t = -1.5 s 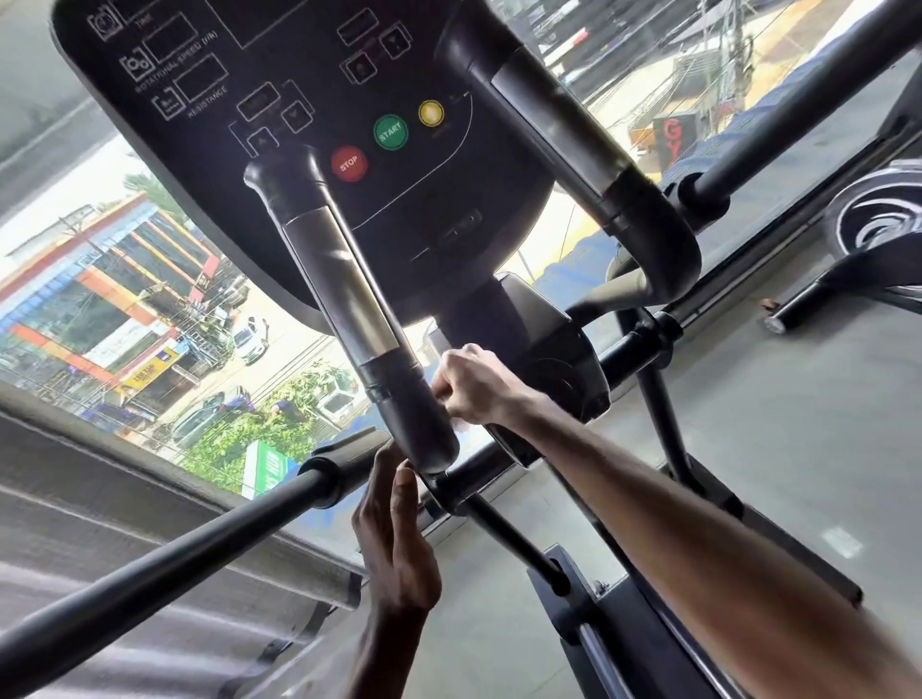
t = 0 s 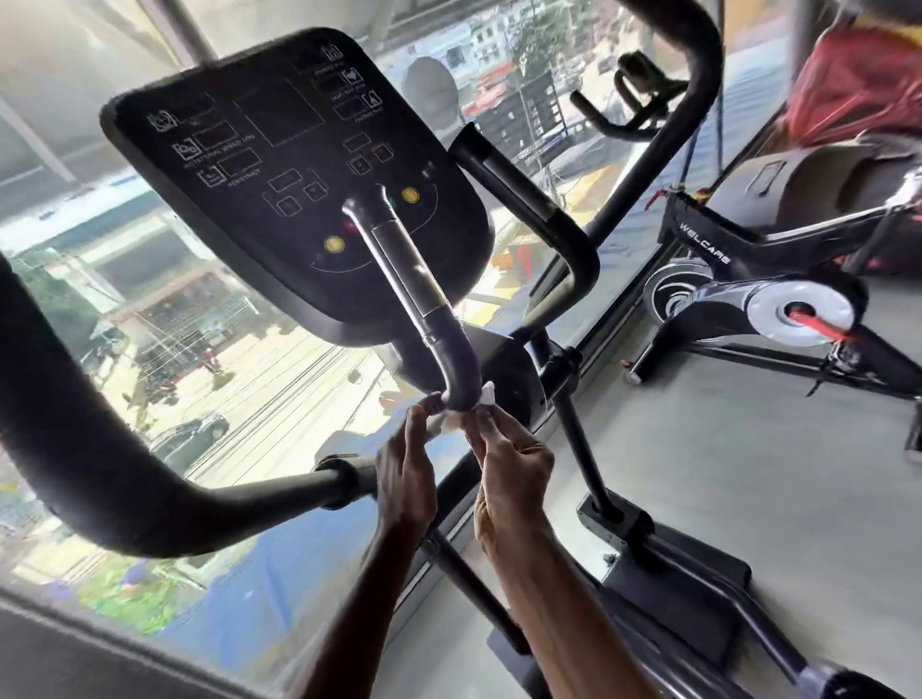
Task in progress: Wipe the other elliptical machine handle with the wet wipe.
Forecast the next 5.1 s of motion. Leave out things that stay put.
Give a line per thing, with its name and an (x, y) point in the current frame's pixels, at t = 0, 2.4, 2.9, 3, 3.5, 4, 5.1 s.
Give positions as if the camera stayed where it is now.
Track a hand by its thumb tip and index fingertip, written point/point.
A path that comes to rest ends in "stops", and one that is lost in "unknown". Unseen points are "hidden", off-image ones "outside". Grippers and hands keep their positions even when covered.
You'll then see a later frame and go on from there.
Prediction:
white wet wipe: (484, 396) hidden (423, 386) (420, 367) (368, 251) (427, 362) (488, 665)
left hand: (416, 409)/(446, 390) (413, 437)/(429, 423) (414, 431)/(437, 409) (415, 432)/(438, 409) (414, 366)/(439, 350) (419, 397)/(435, 378) (443, 671)/(445, 660)
right hand: (471, 411)/(469, 405) (442, 409)/(440, 409) (432, 377)/(431, 369) (431, 364)/(431, 356) (384, 225)/(381, 238) (429, 349)/(423, 346) (483, 644)/(477, 632)

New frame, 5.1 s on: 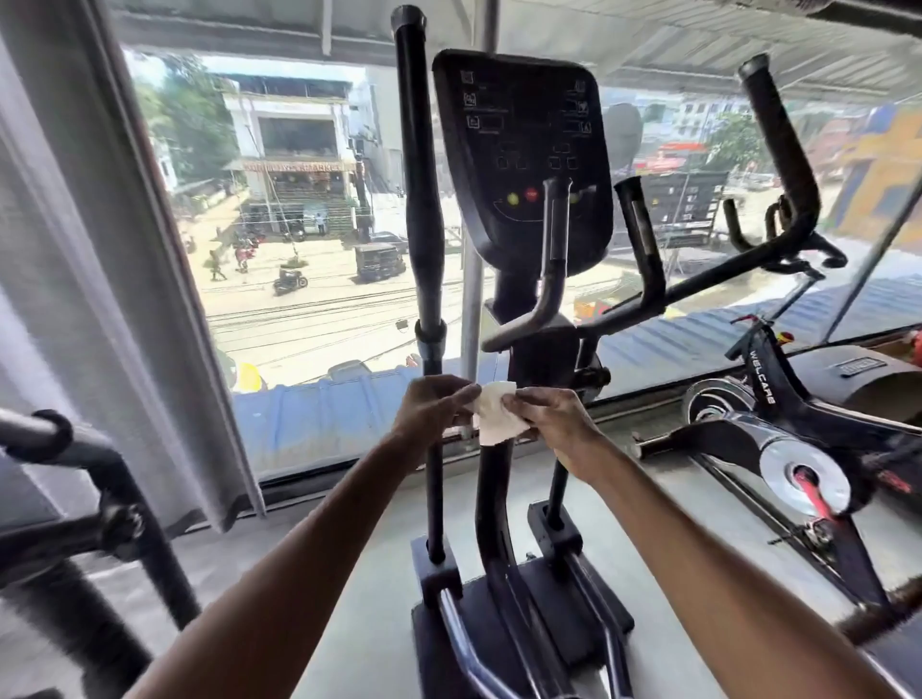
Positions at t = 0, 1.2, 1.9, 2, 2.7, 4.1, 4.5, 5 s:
white wet wipe: (497, 412) (412, 324) (407, 186) (418, 178) (452, 66) (389, 64) (376, 13) (380, 15)
left hand: (480, 398)/(480, 398) (389, 288)/(396, 302) (404, 188)/(400, 190) (400, 162)/(403, 172) (417, 122)/(407, 116) (420, 133)/(405, 120) stops
right hand: (500, 402)/(497, 401) (416, 310)/(423, 306) (411, 201)/(427, 189) (429, 184)/(440, 173) (455, 73)/(462, 74) (401, 72)/(397, 64) (394, 5)/(391, 11) (393, 7)/(401, 12)

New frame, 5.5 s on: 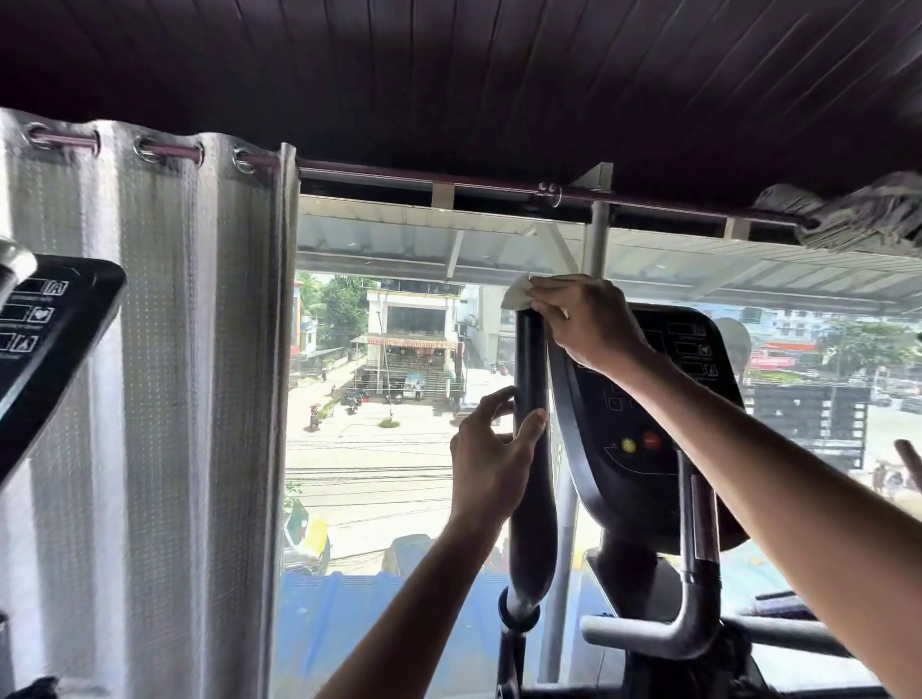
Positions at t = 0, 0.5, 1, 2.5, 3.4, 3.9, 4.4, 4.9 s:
white wet wipe: (519, 294) (514, 339) (508, 398) (516, 424) (511, 426) (508, 366) (511, 488) (511, 463)
left hand: (545, 406)/(520, 384) (538, 460)/(540, 446) (539, 487)/(539, 470) (537, 493)/(552, 496) (543, 505)/(543, 525) (562, 541)/(543, 521) (554, 574)/(541, 554) (556, 572)/(542, 558)
right hand: (537, 308)/(527, 292) (510, 349)/(500, 349) (528, 403)/(520, 400) (539, 435)/(524, 424) (528, 439)/(516, 432) (519, 357)/(516, 361) (532, 511)/(524, 501) (538, 475)/(525, 468)

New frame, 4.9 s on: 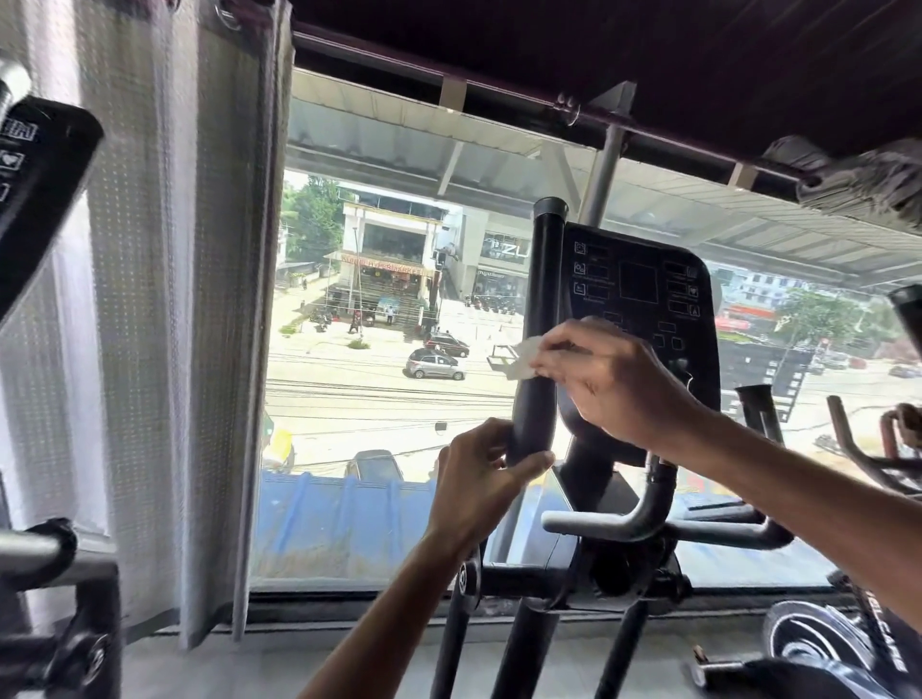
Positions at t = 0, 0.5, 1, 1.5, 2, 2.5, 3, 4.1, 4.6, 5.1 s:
white wet wipe: (521, 360) (522, 288) (520, 313) (518, 343) (517, 373) (554, 324) (554, 355) (542, 445) (524, 434) (512, 406)
left hand: (550, 456)/(539, 444) (539, 439)/(537, 455) (523, 421)/(531, 451) (522, 431)/(532, 443) (525, 444)/(529, 452) (527, 428)/(529, 464) (537, 421)/(515, 466) (526, 437)/(550, 445) (481, 454)/(529, 451) (463, 435)/(520, 446)
right hand: (546, 372)/(535, 365) (537, 289)/(526, 286) (518, 221)/(529, 226) (527, 326)/(516, 333) (538, 376)/(521, 364) (555, 339)/(561, 323) (567, 369)/(573, 344) (556, 470)/(560, 444) (541, 444)/(534, 426) (530, 412)/(513, 412)

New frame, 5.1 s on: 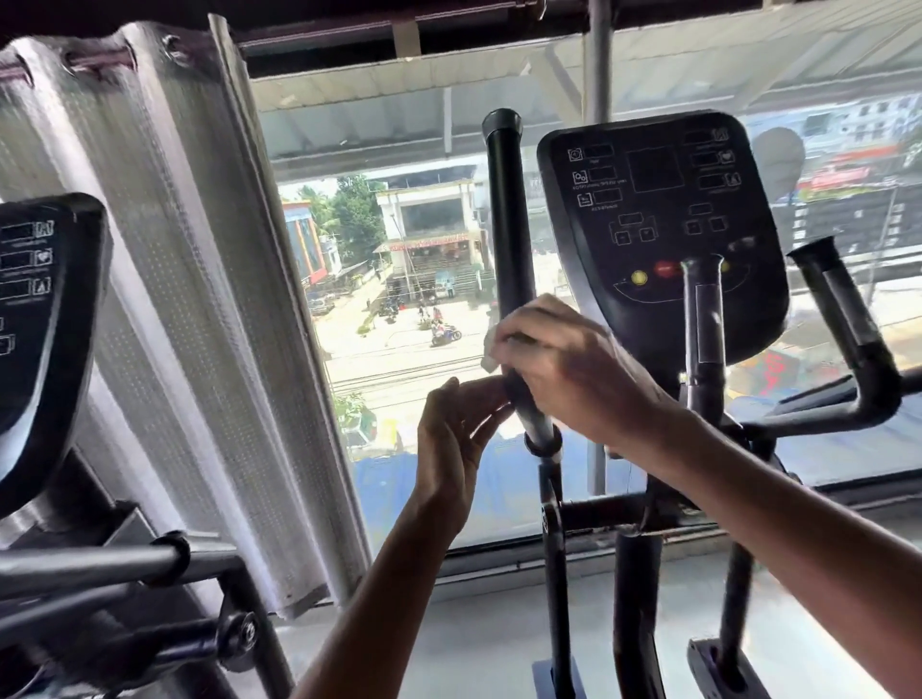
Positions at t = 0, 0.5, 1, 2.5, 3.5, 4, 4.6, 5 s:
white wet wipe: (491, 347) (499, 407) (509, 373) (501, 340) (496, 392) (506, 356) (551, 420) (545, 394)
left hand: (458, 388)/(513, 385) (499, 413)/(498, 391) (490, 380)/(486, 396) (511, 410)/(526, 397) (487, 408)/(509, 394) (479, 365)/(512, 361) (508, 391)/(520, 384) (541, 418)/(523, 406)
right hand: (511, 349)/(494, 353) (503, 404)/(507, 386) (516, 357)/(526, 337) (505, 329)/(506, 337) (537, 400)/(516, 377) (523, 381)/(528, 346) (560, 418)/(560, 396) (563, 417)/(556, 401)

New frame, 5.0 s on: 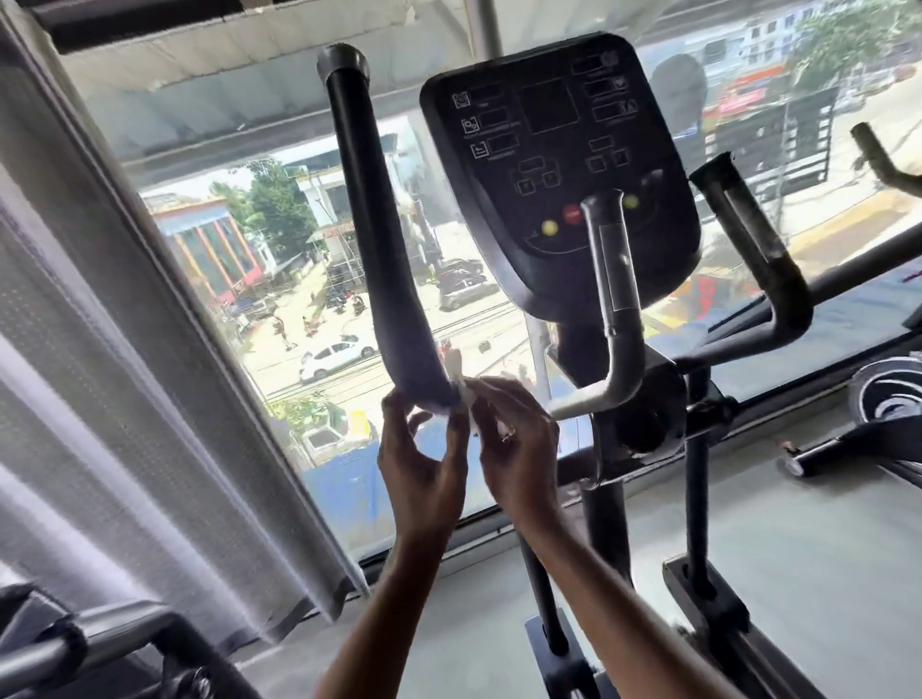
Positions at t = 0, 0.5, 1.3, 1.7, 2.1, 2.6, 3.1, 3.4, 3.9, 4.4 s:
white wet wipe: (457, 375) (448, 379) (471, 384) (465, 391) (459, 390) (441, 369) (456, 382) (484, 391) (489, 404) (484, 397)
left hand: (452, 405)/(431, 395) (445, 402)/(415, 395) (465, 411)/(447, 375) (461, 423)/(462, 379) (458, 426)/(448, 395) (443, 406)/(405, 381) (445, 408)/(432, 398) (448, 408)/(429, 398) (449, 408)/(433, 394) (390, 362)/(434, 371)
right hand: (480, 397)/(469, 381) (464, 372)/(448, 366) (490, 392)/(476, 388) (488, 392)/(478, 390) (481, 389)/(468, 385) (452, 361)/(434, 361) (486, 399)/(475, 389) (496, 405)/(485, 398) (494, 408)/(489, 397) (471, 430)/(476, 407)

